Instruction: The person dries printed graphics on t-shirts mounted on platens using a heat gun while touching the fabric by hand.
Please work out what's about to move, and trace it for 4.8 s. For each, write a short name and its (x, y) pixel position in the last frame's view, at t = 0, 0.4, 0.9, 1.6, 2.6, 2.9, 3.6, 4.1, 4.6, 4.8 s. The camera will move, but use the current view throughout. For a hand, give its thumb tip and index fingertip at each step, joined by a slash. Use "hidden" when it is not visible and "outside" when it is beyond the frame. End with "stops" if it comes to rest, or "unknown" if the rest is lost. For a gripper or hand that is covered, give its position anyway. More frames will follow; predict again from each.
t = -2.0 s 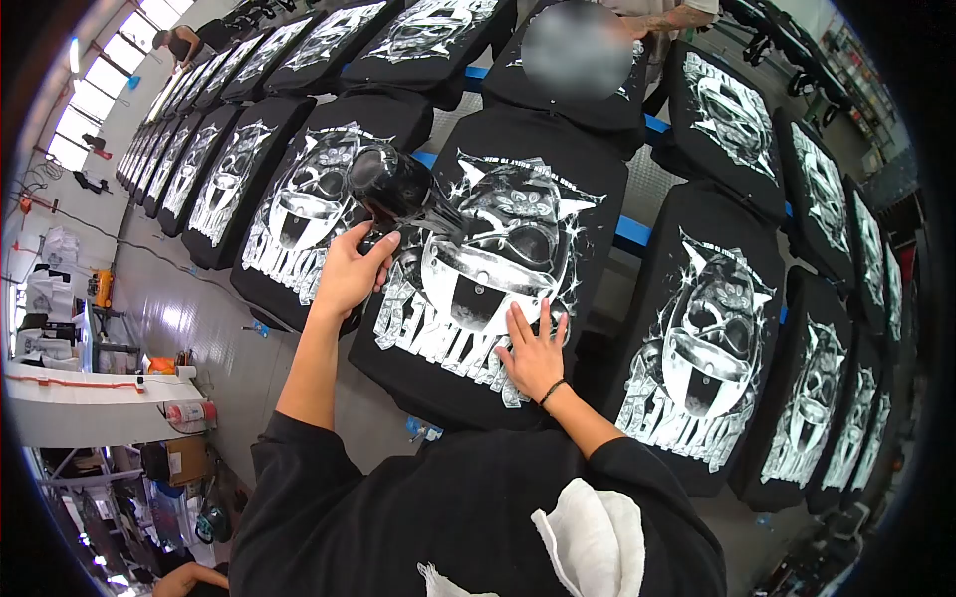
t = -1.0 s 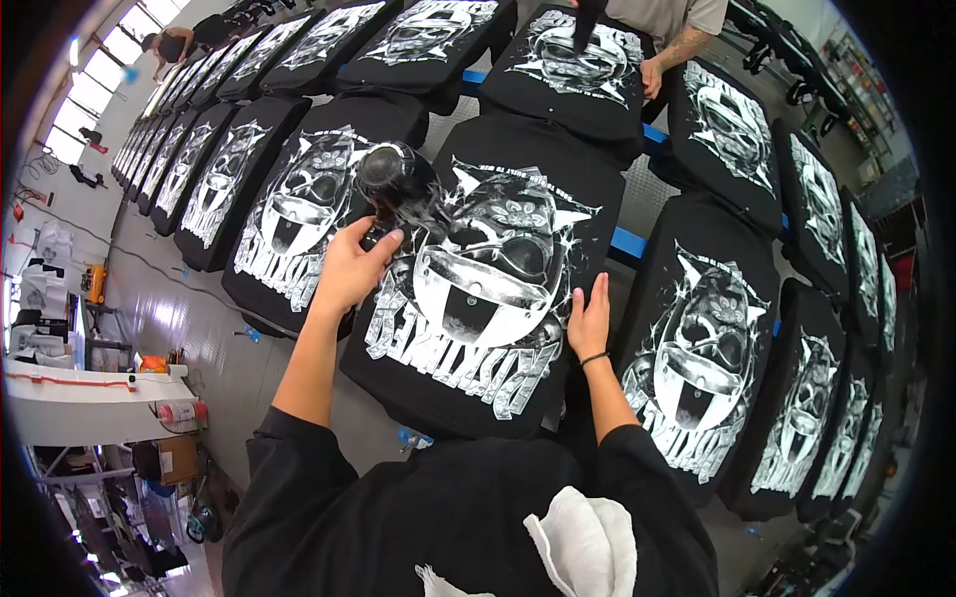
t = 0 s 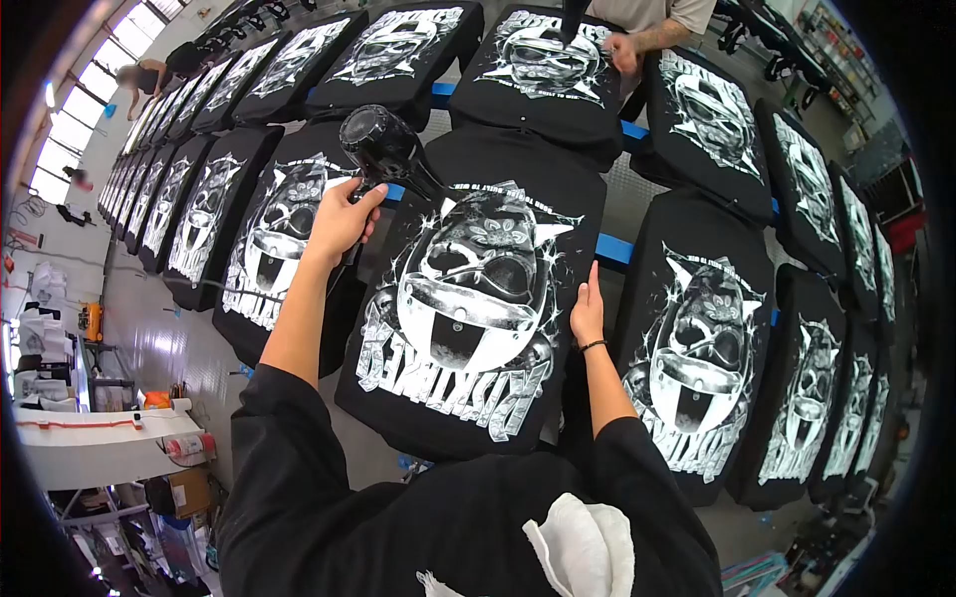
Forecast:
black hair-dryer-style heat gun: (384, 148) (409, 128) (520, 134) (515, 134) (425, 133) (412, 134) (502, 152) (528, 170) (563, 166) (563, 163)
left hand: (387, 188)/(380, 199) (411, 165)/(402, 180) (513, 178)/(499, 190) (508, 178)/(494, 189) (428, 171)/(418, 183) (414, 169)/(405, 182) (495, 201)/(482, 209) (516, 221)/(503, 230) (552, 213)/(537, 214) (548, 212)/(531, 211)
right hand: (584, 282)/(597, 256) (582, 283)/(595, 258) (582, 281)/(599, 254) (582, 281)/(596, 255) (582, 282)/(596, 256) (583, 282)/(596, 256) (583, 280)/(598, 254) (583, 280)/(592, 262) (584, 279)/(572, 287) (580, 279)/(571, 286)

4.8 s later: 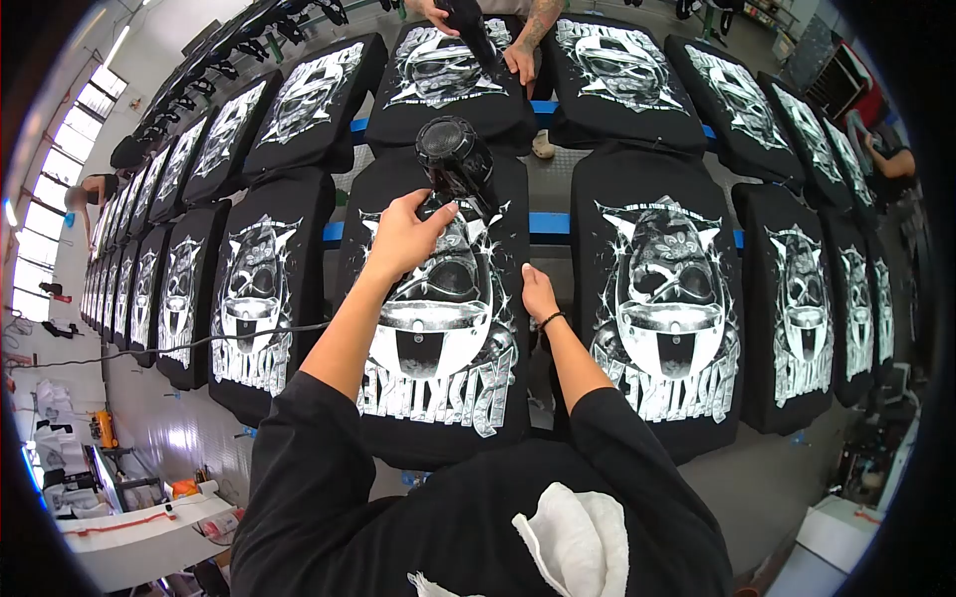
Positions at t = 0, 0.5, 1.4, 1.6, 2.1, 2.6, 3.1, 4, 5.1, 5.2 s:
black hair-dryer-style heat gun: (456, 160) (419, 149) (289, 333) (296, 370) (444, 464) (709, 432) (778, 350) (763, 410) (731, 403) (735, 410)
left hand: (454, 208)/(443, 213) (423, 192)/(414, 200) (314, 372)/(303, 366) (316, 404)/(311, 399) (455, 506)/(447, 500) (701, 477)/(687, 472) (779, 396)/(758, 384) (759, 454)/(736, 438) (722, 450)/(704, 441) (726, 452)/(710, 448)
right hand: (523, 261)/(519, 271) (523, 261)/(518, 275) (446, 394)/(448, 355) (452, 392)/(456, 351) (613, 437)/(618, 415) (741, 395)/(749, 376) (751, 381)/(751, 361) (763, 410)/(764, 393) unknown

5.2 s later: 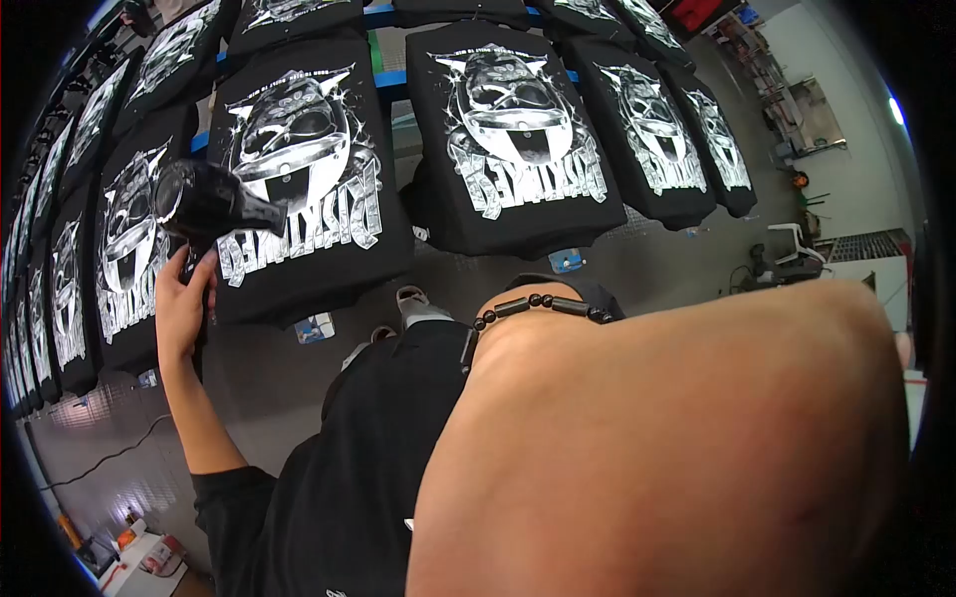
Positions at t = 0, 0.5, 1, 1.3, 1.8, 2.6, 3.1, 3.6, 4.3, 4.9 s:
black hair-dryer-style heat gun: (203, 203) (187, 232) (164, 251) (165, 233) (145, 228) (161, 307) (142, 232) (162, 276) (206, 348) (215, 276)
left hand: (216, 252)/(214, 254) (199, 282)/(187, 270) (187, 285)/(186, 288) (193, 258)/(187, 267) (170, 245)/(174, 259) (195, 321)/(203, 332) (184, 263)/(185, 280) unknown

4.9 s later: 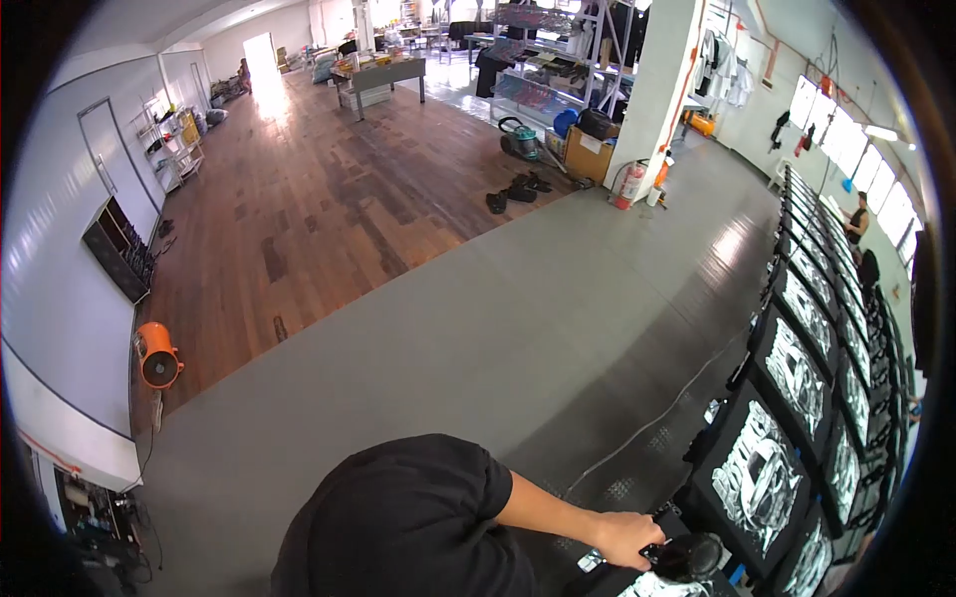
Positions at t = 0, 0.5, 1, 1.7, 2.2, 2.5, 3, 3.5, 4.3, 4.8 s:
black hair-dryer-style heat gun: (690, 590) outside outside outside outside outside outside outside (741, 582) outside

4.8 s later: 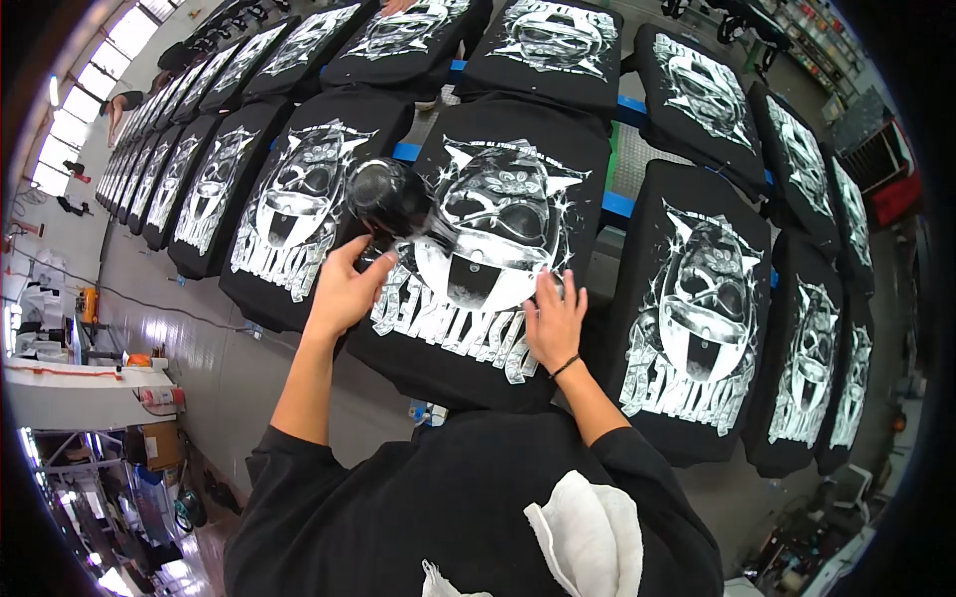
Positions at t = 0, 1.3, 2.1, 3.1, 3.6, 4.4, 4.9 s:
black hair-dryer-style heat gun: (393, 201) (398, 161) (439, 143) (358, 201) (323, 231) (414, 102) (413, 83)
left hand: (396, 255)/(388, 244) (402, 208)/(394, 213) (440, 188)/(432, 196) unknown
right hand: (528, 304)/(541, 276) (582, 279)/(580, 277) (582, 277)/(583, 267) (580, 279)/(589, 252) stops

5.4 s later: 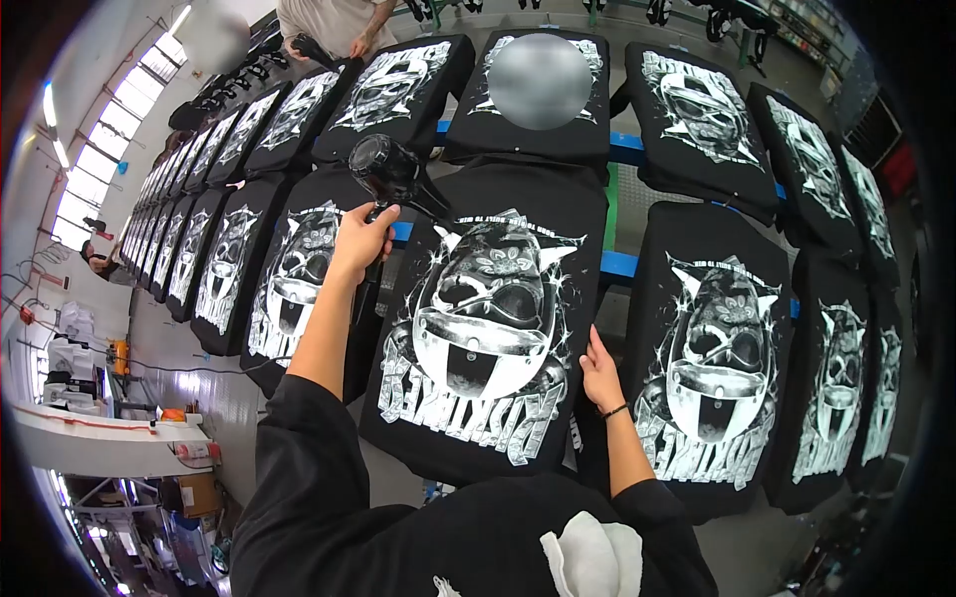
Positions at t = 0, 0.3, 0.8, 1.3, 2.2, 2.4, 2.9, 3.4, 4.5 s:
black hair-dryer-style heat gun: (390, 173) (433, 168) (516, 175) (505, 208) (526, 224) (527, 272) (487, 390) (386, 380) (410, 180)
left hand: (399, 207)/(395, 220) (439, 206)/(433, 219) (514, 222)/(502, 234) (501, 257)/(492, 262) (517, 281)/(509, 280) (515, 334)/(496, 302) (472, 445)/(471, 426) (392, 429)/(392, 415) (423, 217)/(417, 219)
right hand: (580, 358)/(591, 324) (579, 357)/(590, 323) (579, 357)/(589, 323) (578, 358)/(593, 316) (579, 356)/(600, 319) (579, 353)/(603, 321) (593, 381)/(594, 366) (500, 408)/(511, 370) (489, 406)/(507, 374)

